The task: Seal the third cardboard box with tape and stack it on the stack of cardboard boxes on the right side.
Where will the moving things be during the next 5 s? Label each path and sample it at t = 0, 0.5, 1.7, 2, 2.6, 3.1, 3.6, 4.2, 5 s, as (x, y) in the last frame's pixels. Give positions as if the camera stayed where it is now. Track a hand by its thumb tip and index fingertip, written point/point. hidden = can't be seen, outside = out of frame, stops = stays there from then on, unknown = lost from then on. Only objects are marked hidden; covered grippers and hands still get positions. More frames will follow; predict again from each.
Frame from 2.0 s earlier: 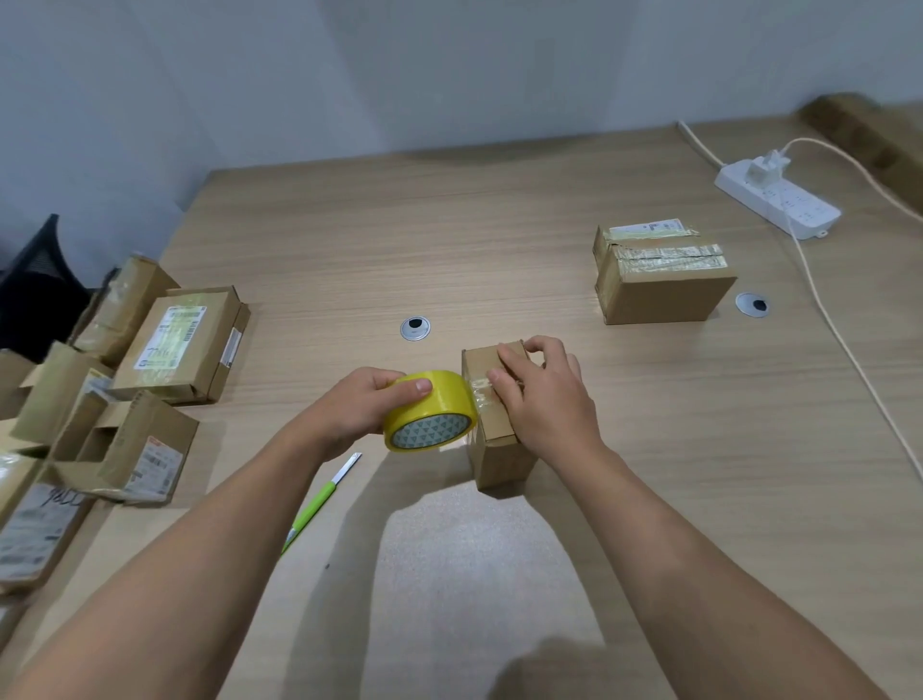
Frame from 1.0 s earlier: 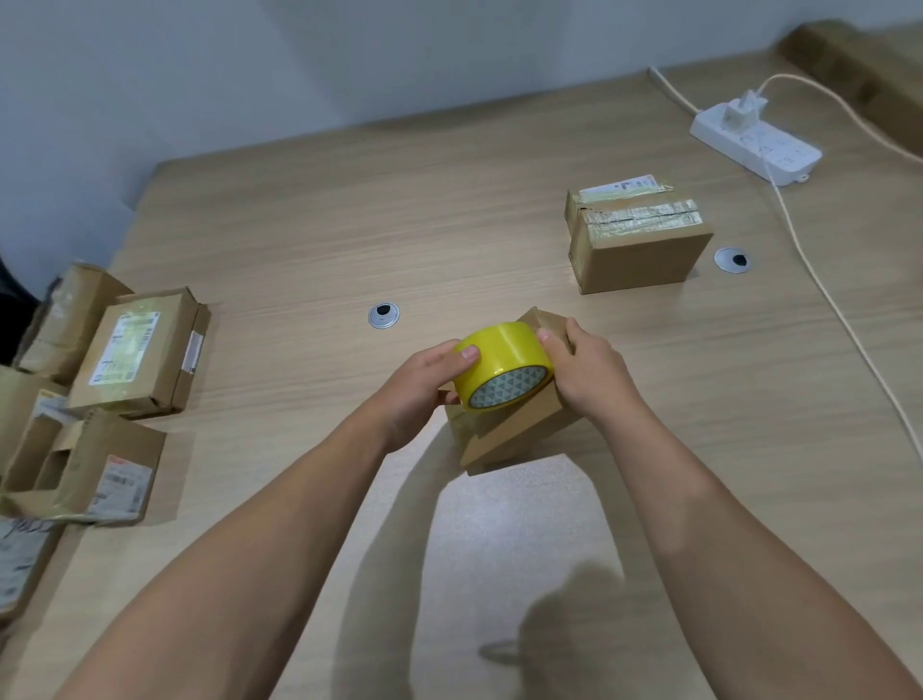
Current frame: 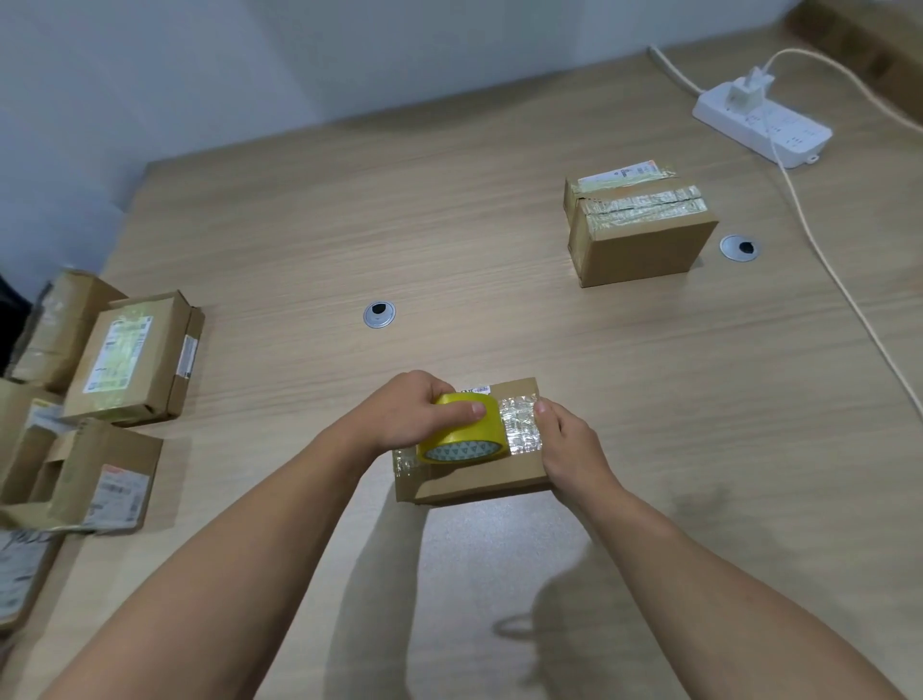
yellow tape roll: (463, 430) (450, 431) (451, 436) (437, 436) (408, 444) (405, 442) (357, 453) (338, 465) (354, 465)
left hand: (487, 404)/(455, 429) (477, 403)/(451, 427) (462, 419)/(443, 437) (459, 418)/(433, 438) (423, 426)/(397, 447) (412, 416)/(382, 439) (393, 429)/(355, 447) (385, 439)/(345, 454) (388, 444)/(356, 459)
right hand: (540, 399)/(517, 416) (534, 400)/(515, 420) (519, 397)/(534, 368) (520, 398)/(535, 370) (521, 398)/(534, 371) (522, 399)/(534, 372) (520, 399)/(533, 372) (519, 399)/(532, 372) (518, 401)/(524, 364)

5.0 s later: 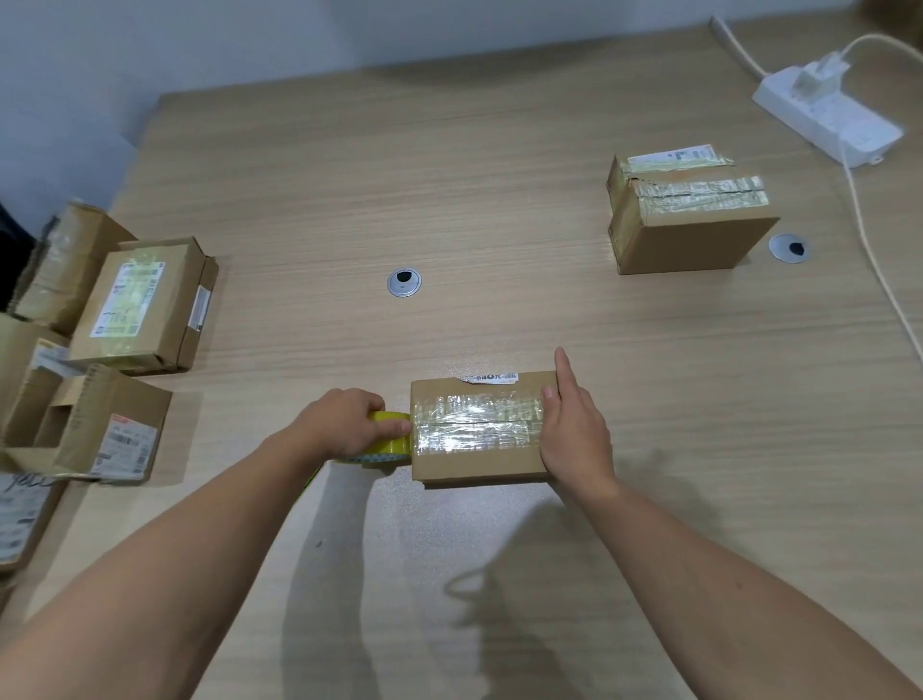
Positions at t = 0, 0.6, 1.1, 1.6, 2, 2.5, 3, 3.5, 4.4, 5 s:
small brown cardboard box: (483, 429) (493, 423) (477, 412) (512, 422) (526, 446) (527, 447) (540, 444) stops
yellow tape roll: (375, 437) (371, 432) (355, 410) (396, 422) (383, 477) (399, 474) stops
green utility knife: (292, 492) (292, 492) (292, 492) (292, 492) (292, 492) (292, 492) (292, 492) (292, 492) (309, 466) (306, 373)
left hand: (411, 419)/(377, 431) (370, 407)/(369, 425) (376, 370)/(381, 379) (423, 378)/(424, 389) (402, 443)/(405, 452) (416, 444)/(419, 445) (425, 446)/(424, 446) (424, 441)/(415, 443) (303, 465)/(303, 457) (392, 422)/(395, 406)
right hand: (550, 388)/(560, 350) (567, 390)/(559, 366) (553, 392)/(549, 365) (457, 369)/(475, 354) (444, 417)/(472, 403) (446, 414)/(473, 398) (468, 407)/(490, 396) (462, 405)/(487, 391) (473, 402)/(492, 396) (474, 402)/(490, 394)

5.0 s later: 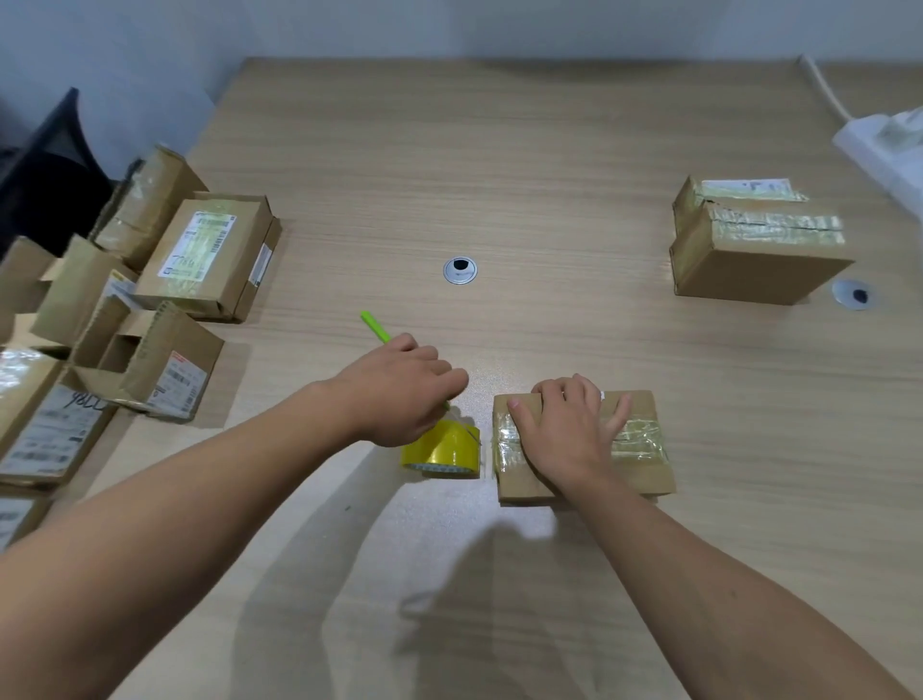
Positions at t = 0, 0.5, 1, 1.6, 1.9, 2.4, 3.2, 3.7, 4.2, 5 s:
small brown cardboard box: (581, 446) (582, 446) (584, 446) (583, 445) (582, 445) (582, 445) (582, 444) (582, 444) (568, 461) (567, 461)
yellow tape roll: (440, 449) (440, 449) (440, 449) (440, 449) (440, 449) (440, 449) (439, 457) (441, 469) (428, 464) (439, 479)
green utility knife: (384, 336) (429, 337) (434, 335) (430, 330) (375, 332) (399, 419) (363, 435) (339, 445) stops
left hand: (446, 399)/(449, 385) (469, 403)/(478, 392) (477, 396)/(486, 385) (462, 388)/(478, 381) (426, 374)/(438, 361) (392, 423)/(389, 424) (469, 434)/(485, 423) (474, 424)/(477, 433) (453, 408)/(455, 420) (442, 418)/(439, 422)
right hand: (522, 394)/(535, 390) (519, 393)/(535, 390) (518, 393)/(534, 390) (519, 391)/(536, 389) (521, 392)/(536, 390) (521, 393)/(536, 390) (521, 393)/(536, 389) (521, 392)/(535, 387) (512, 404)/(506, 389) (511, 412)/(508, 397)

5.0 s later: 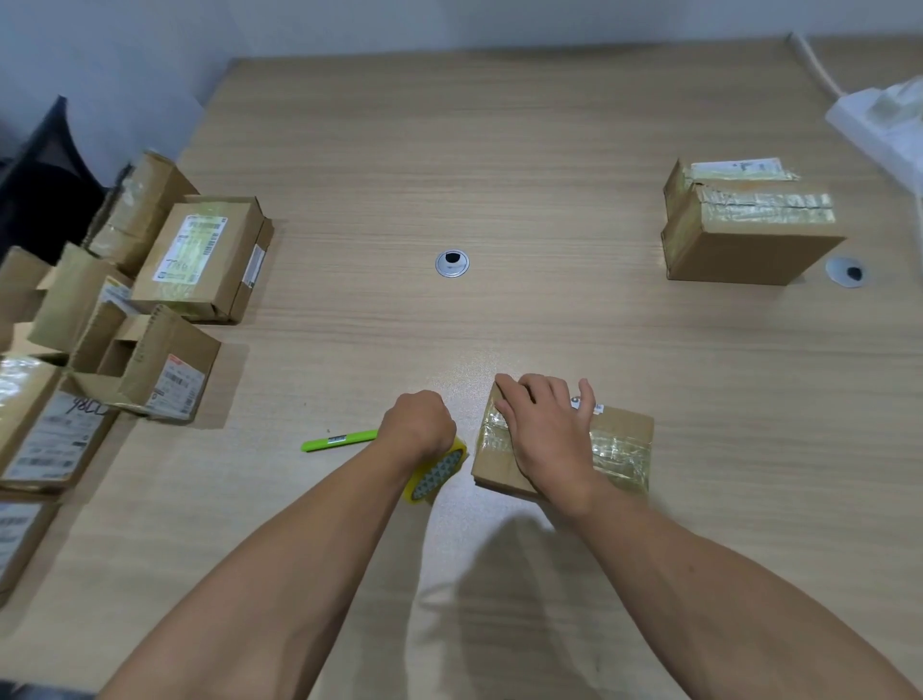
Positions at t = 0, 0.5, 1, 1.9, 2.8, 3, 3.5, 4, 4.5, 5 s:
yellow tape roll: (434, 469) (406, 432) (398, 441) (379, 462) (299, 495) (264, 495) (255, 479) stops
left hand: (437, 409)/(435, 414) (403, 374)/(405, 383) (413, 377)/(417, 390) (391, 438)/(395, 439) (300, 507)/(290, 526) (248, 529)/(263, 532) (244, 511)/(243, 517) (253, 508)/(248, 513) (233, 365)/(254, 364) (467, 399)/(486, 396)
right hand: (505, 401)/(502, 387) (513, 399)/(505, 387) (424, 397)/(419, 407) (402, 400)/(397, 412) (335, 398)/(331, 398) (302, 405)/(295, 407) (307, 403)/(306, 408) (298, 405)/(314, 377) (347, 393)/(340, 403) (574, 382)/(564, 365)

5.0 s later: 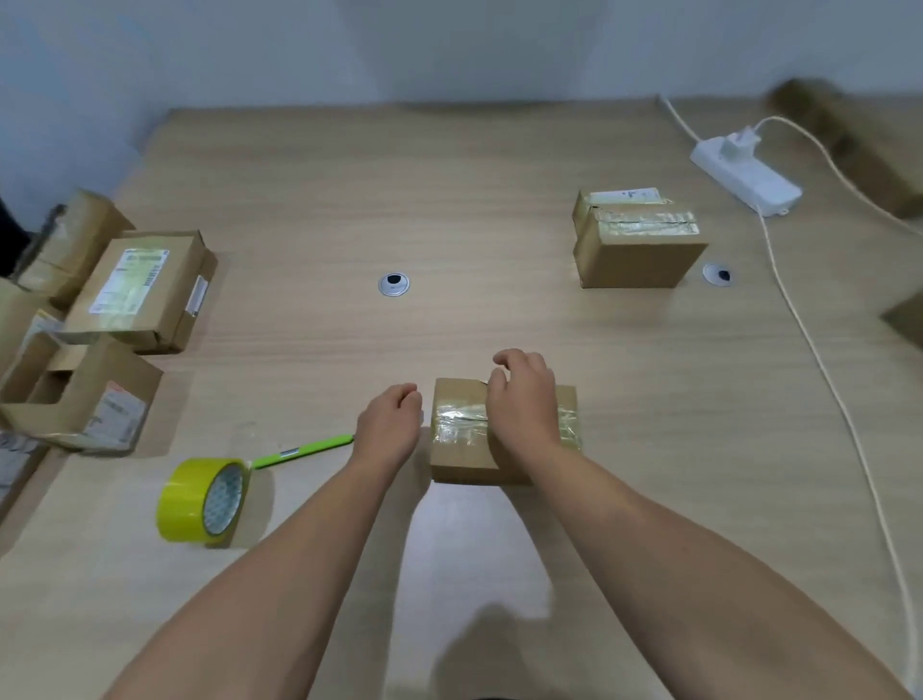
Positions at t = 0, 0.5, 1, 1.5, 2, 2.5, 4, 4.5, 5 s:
small brown cardboard box: (505, 430) (498, 430) (495, 428) (494, 425) (473, 417) stops
left hand: (412, 394)/(429, 391) (428, 419)/(446, 412) (422, 417)/(443, 428) (431, 396)/(430, 420) (453, 395)/(426, 392) (436, 397)/(427, 389) (447, 399)/(424, 384) (412, 403)/(414, 383) (463, 396)/(426, 392)
right hand: (504, 369)/(495, 358) (558, 407)/(566, 410) (553, 403)/(567, 401) (547, 399)/(566, 399) (500, 394)/(555, 378) (504, 396)/(548, 377) (490, 393)/(548, 379) (521, 391)/(542, 380) (490, 388)/(545, 380)

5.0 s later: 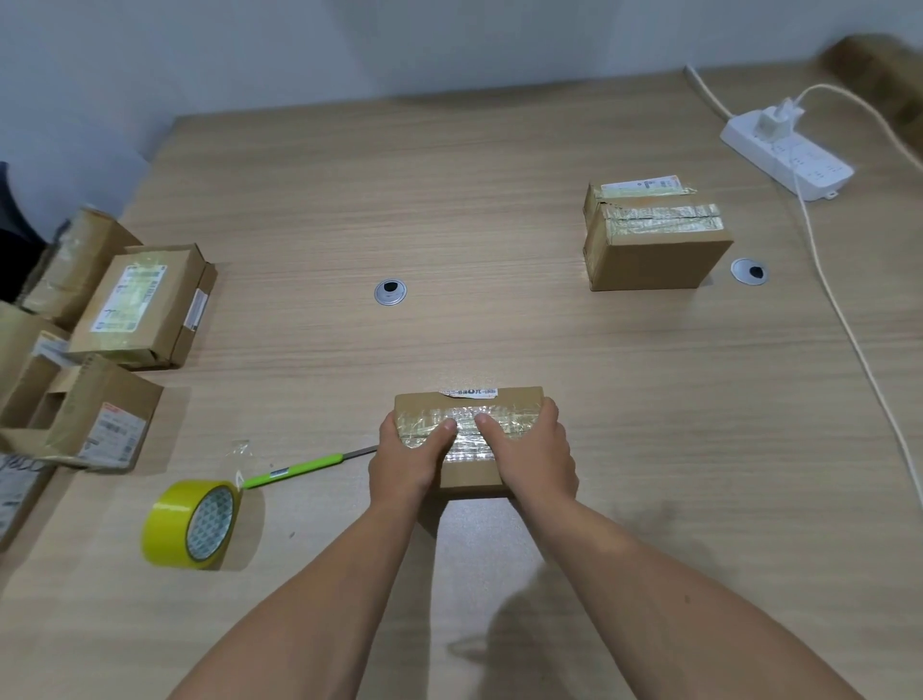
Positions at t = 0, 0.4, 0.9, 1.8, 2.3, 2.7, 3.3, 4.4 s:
small brown cardboard box: (470, 439) (470, 440) (469, 440) (468, 440) (464, 447) (465, 443) (451, 456) (427, 455)
left hand: (451, 419)/(415, 411) (433, 419)/(412, 410) (399, 426)/(405, 411) (421, 442)/(405, 408) (398, 450)/(418, 437) (380, 469)/(404, 458) (407, 412)/(421, 416) (392, 405)/(410, 431)
right hand: (479, 410)/(544, 398) (491, 408)/(540, 398) (532, 411)/(535, 398) (499, 426)/(540, 394) (541, 420)/(531, 395) (524, 398)/(551, 370) (465, 395)/(461, 393) (446, 395)/(437, 402)

